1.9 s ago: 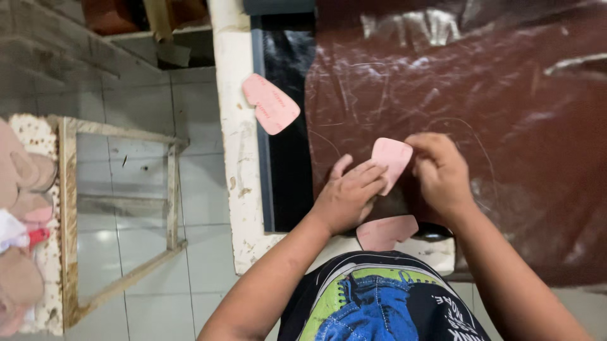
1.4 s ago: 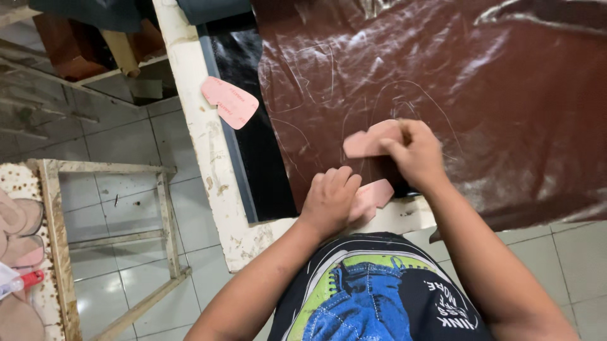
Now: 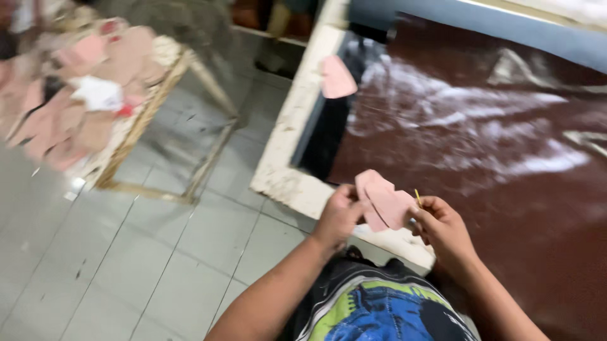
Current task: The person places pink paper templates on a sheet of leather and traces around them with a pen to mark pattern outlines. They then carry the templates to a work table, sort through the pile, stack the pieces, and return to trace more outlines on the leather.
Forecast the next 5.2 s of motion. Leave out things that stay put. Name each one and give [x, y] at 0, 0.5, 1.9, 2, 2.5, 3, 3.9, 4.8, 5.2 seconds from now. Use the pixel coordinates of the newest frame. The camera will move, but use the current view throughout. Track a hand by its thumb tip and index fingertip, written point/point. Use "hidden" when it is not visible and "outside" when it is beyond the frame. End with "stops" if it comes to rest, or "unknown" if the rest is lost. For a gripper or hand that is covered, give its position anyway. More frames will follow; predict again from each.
pink notched heart-shaped template: [392, 204] [436, 211] hidden hidden hidden hidden hidden hidden hidden
thin yellow pen: [418, 199] hidden hidden hidden hidden hidden outside outside outside
long tan strip template: hidden hidden [0, 145] [0, 145] [0, 145] outside outside outside outside
salmon Y-shaped template: hidden hidden [35, 103] [35, 103] [35, 103] [35, 103] [35, 103] [35, 103] [20, 84]
left hand: [368, 203]/[368, 194] [292, 256]/[293, 246] outside outside outside outside outside outside outside
right hand: [411, 204]/[408, 203] [457, 226]/[466, 226] outside outside outside outside outside outside outside

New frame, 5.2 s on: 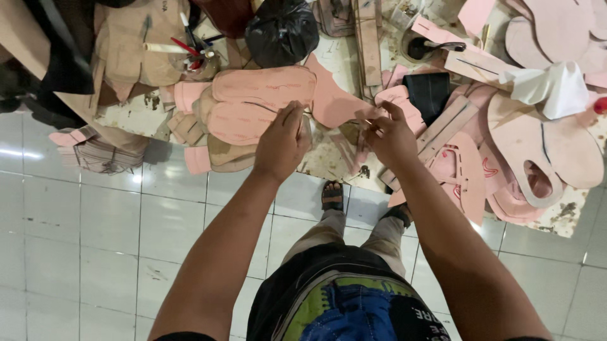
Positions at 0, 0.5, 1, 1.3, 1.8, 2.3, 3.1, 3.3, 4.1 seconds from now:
thin yellow pen: [369, 123] [385, 106] [394, 126] [400, 138] [409, 157] [360, 153] hidden hidden hidden
small pink slotted rectangular template: [361, 152] [361, 152] [366, 128] [360, 139] [334, 154] [343, 160] [546, 262] outside outside
long tan strip template: [433, 138] [433, 138] [433, 138] [433, 138] [434, 130] [357, 125] [356, 125] [356, 125] hidden
salmon Y-shaped template: [334, 100] [366, 56] [345, 72] [345, 72] [345, 72] [345, 72] [345, 72] [345, 72] hidden
pink curved perforated strap template: [468, 166] [468, 166] [468, 166] [468, 166] [468, 166] [396, 122] [397, 118] [397, 118] hidden
left hand: [302, 129]/[299, 104] [289, 134]/[293, 110] [316, 143]/[313, 118] [355, 160]/[354, 150] [328, 149]/[334, 153] [332, 145]/[338, 146] [477, 248]/[470, 250] [559, 277]/[550, 278] outside
right hand: [367, 132]/[374, 126] [384, 115]/[389, 113] [371, 123]/[372, 125] [366, 150]/[361, 147] [393, 164]/[424, 149] [356, 170]/[364, 139] [525, 239]/[512, 238] outside/[598, 275] outside

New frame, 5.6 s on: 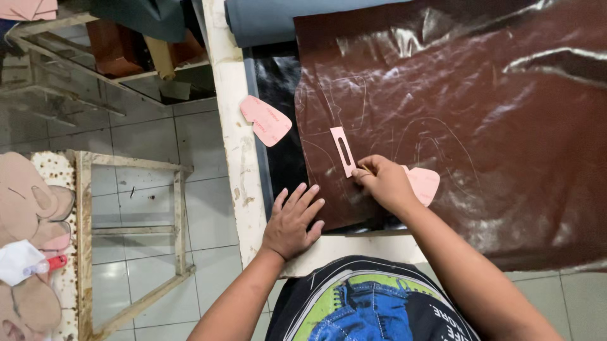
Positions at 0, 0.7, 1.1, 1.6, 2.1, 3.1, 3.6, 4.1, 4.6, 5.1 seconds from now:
thin yellow pen: [358, 173] [388, 115] [392, 105] [391, 104] [395, 105] [394, 106] [393, 105] [394, 93] [376, 90] [375, 74]
small pink slotted rectangular template: [342, 152] [388, 102] [381, 102] [380, 100] [379, 100] [379, 101] [381, 99] [380, 93] [377, 98] [381, 93]
left hand: [320, 223]/[321, 199] [319, 225]/[320, 202] [332, 188]/[328, 179] [376, 125]/[376, 98] [376, 125]/[377, 100] [376, 127]/[376, 101] [379, 124]/[383, 102] [382, 122]/[385, 106] [393, 123]/[374, 100] [387, 123]/[388, 110]
right hand: [355, 171]/[360, 167] [390, 122]/[384, 107] [389, 114]/[387, 96] [387, 113]/[386, 94] [391, 117]/[385, 95] [389, 118]/[385, 96] [390, 116]/[386, 95] [393, 105]/[392, 92] [375, 83]/[380, 82] [377, 72]/[381, 68]

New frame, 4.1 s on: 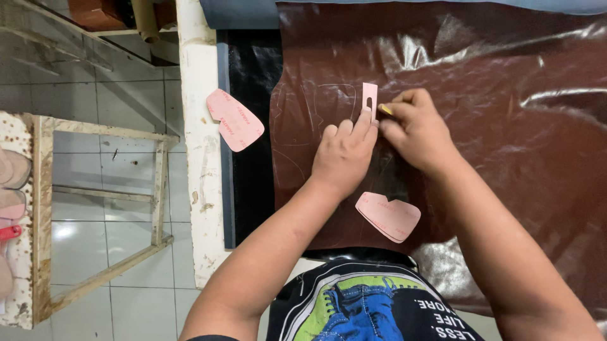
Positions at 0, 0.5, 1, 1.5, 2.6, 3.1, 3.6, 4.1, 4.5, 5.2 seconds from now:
thin yellow pen: [385, 109] [363, 105] [365, 84] [371, 75] [378, 142] [369, 145] [364, 137] [366, 99] [387, 98] [371, 128]
left hand: [366, 141]/[373, 122] [381, 141]/[363, 110] [371, 144]/[376, 126] [362, 135]/[375, 121] [359, 139]/[365, 121] [357, 135]/[359, 129] [363, 148]/[359, 129] [364, 141]/[365, 84] stops
right hand: [383, 123]/[383, 107] [362, 97]/[369, 94] [367, 81]/[373, 77] [374, 75]/[375, 70] [384, 145]/[386, 140] [373, 149]/[376, 144] [369, 142]/[372, 136] [371, 107]/[374, 101] [384, 98]/[388, 94] [374, 130]/[380, 125]

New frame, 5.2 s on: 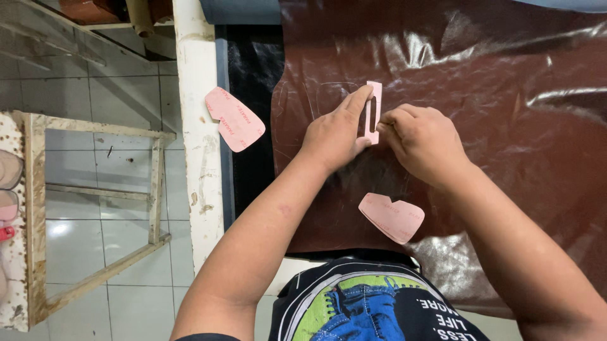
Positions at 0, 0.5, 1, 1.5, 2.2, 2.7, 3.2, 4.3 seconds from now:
thin yellow pen: [378, 129] [378, 93] [424, 88] [420, 102] [415, 122] stops
small pink slotted rectangular template: [373, 113] [373, 113] [373, 112] [391, 103] [397, 111] stops
left hand: [370, 143]/[368, 85] [372, 143]/[367, 85] [370, 145]/[370, 91] [382, 139]/[388, 87] [370, 122]/[389, 94] [375, 127]/[391, 97] [387, 136]/[390, 114] [388, 142]/[392, 113]
right hand: [382, 131]/[388, 126] [382, 97]/[385, 90] [433, 95]/[425, 88] [404, 135]/[405, 107] [402, 140]/[407, 107] [403, 138]/[408, 107] stops

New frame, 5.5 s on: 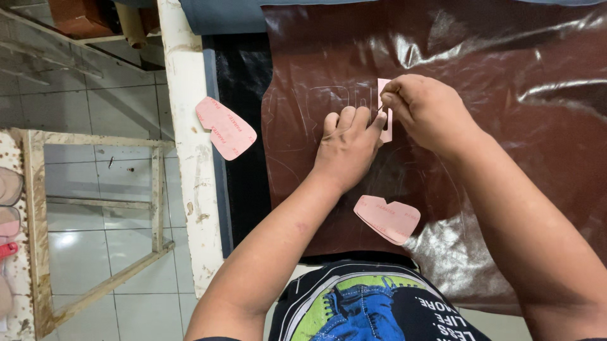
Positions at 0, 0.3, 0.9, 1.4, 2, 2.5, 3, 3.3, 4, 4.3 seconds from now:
thin yellow pen: [382, 107] [383, 79] [399, 78] [397, 135] [394, 142] [386, 143] [388, 114] [402, 105] [390, 120] [393, 92]
left hand: [379, 138]/[383, 114] [381, 138]/[382, 118] [379, 137]/[389, 114] [377, 140]/[386, 116] [375, 137]/[378, 128] [366, 138]/[378, 127] [381, 141]/[383, 105] [383, 142]/[380, 91] stops
right hand: [385, 98]/[389, 96] [387, 76]/[390, 70] [403, 75]/[408, 70] [402, 139]/[405, 133] [399, 147]/[401, 140] [388, 148]/[393, 141] [390, 117]/[394, 112] [402, 104]/[406, 99] [395, 119]/[400, 115] [394, 95]/[400, 90]

